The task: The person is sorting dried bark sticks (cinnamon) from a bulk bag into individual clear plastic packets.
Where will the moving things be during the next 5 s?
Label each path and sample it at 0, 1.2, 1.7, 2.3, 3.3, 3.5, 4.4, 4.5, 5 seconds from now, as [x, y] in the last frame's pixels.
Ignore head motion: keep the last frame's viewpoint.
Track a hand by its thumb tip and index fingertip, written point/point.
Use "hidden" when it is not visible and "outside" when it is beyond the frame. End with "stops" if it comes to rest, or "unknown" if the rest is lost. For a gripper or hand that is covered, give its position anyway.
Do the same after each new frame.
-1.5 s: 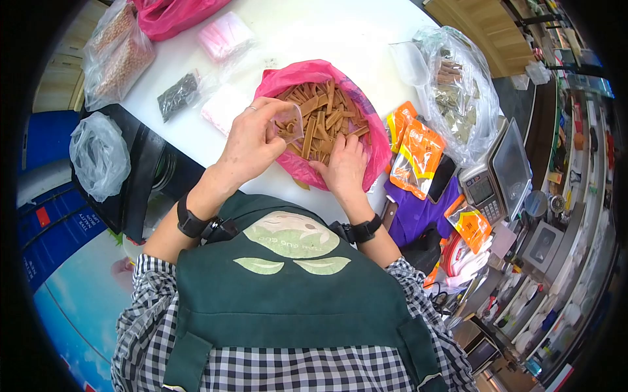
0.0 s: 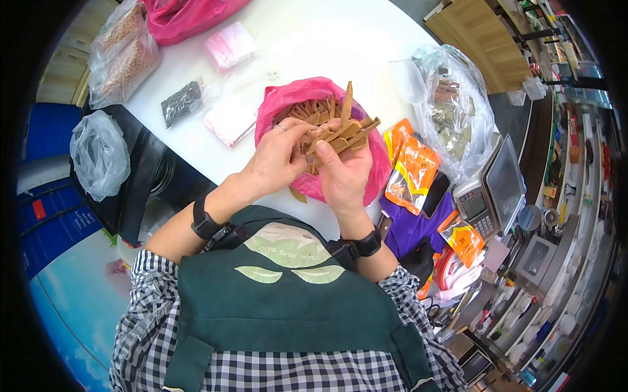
small clear zip bag for cinnamon: [306, 145] [305, 148] [298, 144] [296, 153] [303, 158] stops
handful of cinnamon sticks: [342, 132] [323, 147] [299, 145] hidden hidden hidden hidden hidden hidden
left hand: [298, 155]/[316, 128] [303, 154]/[317, 124] [287, 160]/[306, 132] [278, 160]/[301, 145] [286, 163]/[308, 146] [287, 164]/[309, 146] unknown
right hand: [321, 143]/[336, 122] [309, 148]/[325, 129] [339, 151]/[343, 141] [350, 172]/[351, 163] [331, 179]/[339, 170] [337, 181]/[338, 171] [334, 184]/[332, 179] [337, 181]/[335, 176] [336, 175]/[337, 170]

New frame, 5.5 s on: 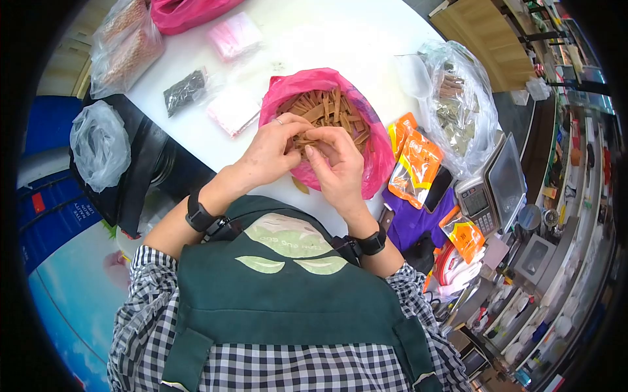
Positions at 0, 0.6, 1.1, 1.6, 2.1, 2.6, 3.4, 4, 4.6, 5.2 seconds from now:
small clear zip bag for cinnamon: [305, 146] [326, 141] [491, 161] [511, 180] [515, 185] [515, 185] [511, 176] [377, 131] [300, 145] [328, 159]
left hand: [293, 151]/[314, 130] [306, 142]/[324, 121] [277, 147]/[286, 125] [276, 146]/[285, 125] [287, 149]/[297, 130] unknown
right hand: [311, 148]/[312, 135] [337, 147]/[343, 144] [496, 177]/[495, 176] [501, 185]/[502, 191] [460, 169]/[462, 166] [457, 161]/[457, 157] [512, 184]/[506, 183] [381, 139]/[381, 142] [299, 166]/[317, 166] [339, 169]/[342, 166]

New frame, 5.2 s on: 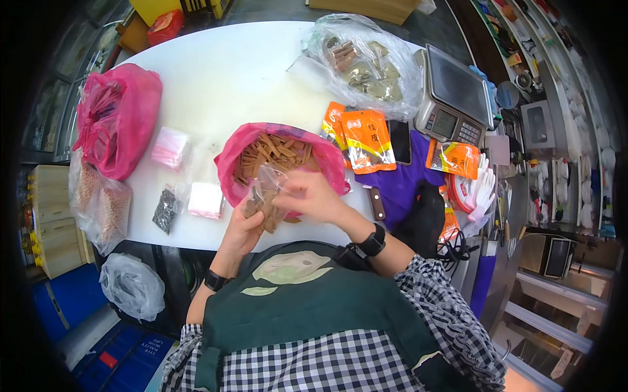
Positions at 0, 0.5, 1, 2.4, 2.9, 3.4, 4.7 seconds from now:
small clear zip bag for cinnamon: [266, 196] [271, 205] [282, 198] [289, 185] [290, 179] [298, 169] [266, 178]
orange spice packet: [368, 140] [363, 143] [455, 87] [469, 89] [470, 89] [469, 87] [380, 143]
left hand: [261, 212]/[268, 190] [263, 218]/[268, 194] [272, 213]/[274, 188] [277, 203]/[276, 181] [277, 197]/[278, 174] [283, 192]/[283, 171] [265, 194]/[268, 172]
right hand: [285, 194]/[289, 190] [389, 160]/[393, 164] [453, 110]/[450, 113] [435, 96]/[430, 97] [446, 86]/[449, 88] [458, 92]/[459, 92] [290, 168]/[292, 163]

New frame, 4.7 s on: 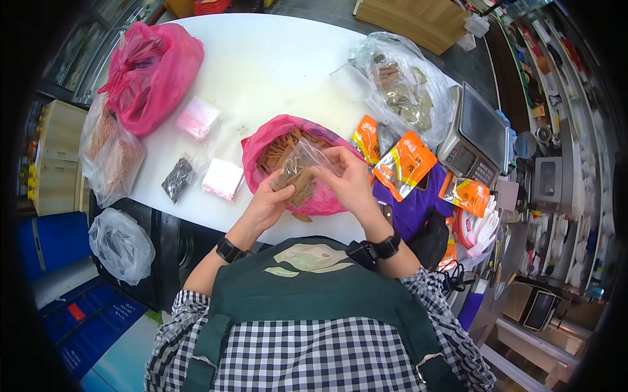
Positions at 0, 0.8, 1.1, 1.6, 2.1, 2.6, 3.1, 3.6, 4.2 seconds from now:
small clear zip bag for cinnamon: [300, 171] [299, 183] [293, 183] [292, 180] [293, 185] stops
left hand: [292, 186]/[297, 166] [297, 171]/[297, 173] [293, 171]/[294, 173] [288, 170]/[288, 170] [286, 169]/[286, 171] [292, 178]/[291, 179] [292, 179]/[289, 178] [277, 168]/[278, 170] [279, 165]/[281, 169]
right hand: [322, 167]/[326, 163] [302, 175]/[306, 172] [299, 174]/[305, 173] [295, 170]/[301, 171] [296, 177]/[303, 176] [302, 179]/[307, 176] [297, 180]/[304, 178] [305, 170]/[313, 173] [313, 173]/[318, 172]

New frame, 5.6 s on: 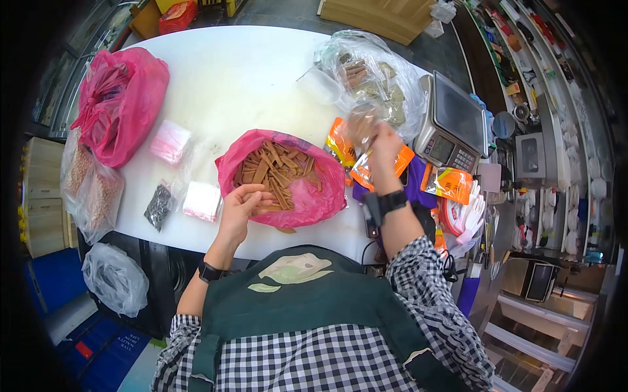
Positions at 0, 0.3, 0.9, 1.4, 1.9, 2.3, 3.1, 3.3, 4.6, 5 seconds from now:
small clear zip bag for cinnamon: [364, 125] [384, 99] stops
clear wrapped pack of zip bags: [201, 201] [201, 201] [201, 201] [201, 201] [201, 201] [201, 201] [206, 202] [206, 202] [200, 214] [202, 217]
left hand: [260, 192]/[263, 186] [258, 197]/[262, 192] [254, 215]/[256, 210] [211, 215]/[206, 210] [179, 194]/[171, 189] [177, 196]/[167, 190] [205, 203]/[202, 203] [205, 203]/[202, 204] [207, 221]/[196, 216] [209, 221]/[194, 209]
right hand: [380, 122]/[372, 128] [363, 123]/[359, 124] [299, 210]/[299, 206] [324, 180]/[323, 181] [296, 207]/[298, 204] [296, 210]/[297, 207] [291, 211]/[294, 209] [252, 225]/[246, 217] [213, 213]/[216, 213] [219, 218]/[223, 219]

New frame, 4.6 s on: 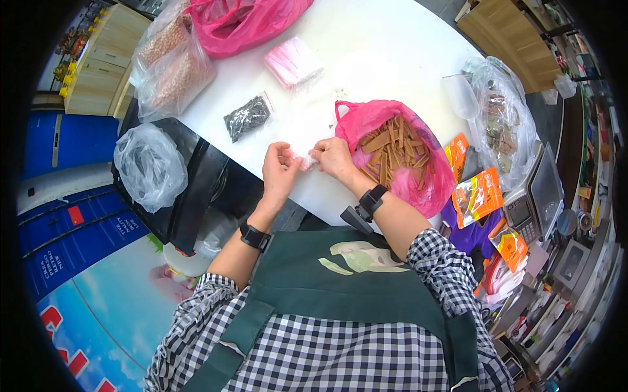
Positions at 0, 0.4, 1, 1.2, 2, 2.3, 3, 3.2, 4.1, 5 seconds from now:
clear wrapped pack of zip bags: [297, 149] [300, 153] [299, 137] [291, 129] stops
bunch of empty clear zip bags: [306, 161] [311, 164] [363, 166] [354, 173] [322, 176] [336, 188] [334, 183] [330, 177] [347, 204] [371, 190]
left hand: [301, 160]/[290, 148] [301, 161]/[293, 140] [297, 143]/[291, 116] [346, 171]/[347, 145] [298, 143]/[296, 134] [323, 172]/[319, 158] [308, 161]/[305, 153] [299, 157]/[296, 151] [335, 194]/[337, 186] [360, 190]/[365, 176]
right hand: [310, 154]/[311, 156] [317, 163]/[320, 166] [389, 167]/[381, 168] [380, 171]/[370, 173] [343, 183]/[348, 183] [356, 195]/[363, 189] [357, 182]/[366, 185] [359, 180]/[369, 184] [373, 223]/[380, 217] [388, 191]/[392, 198]

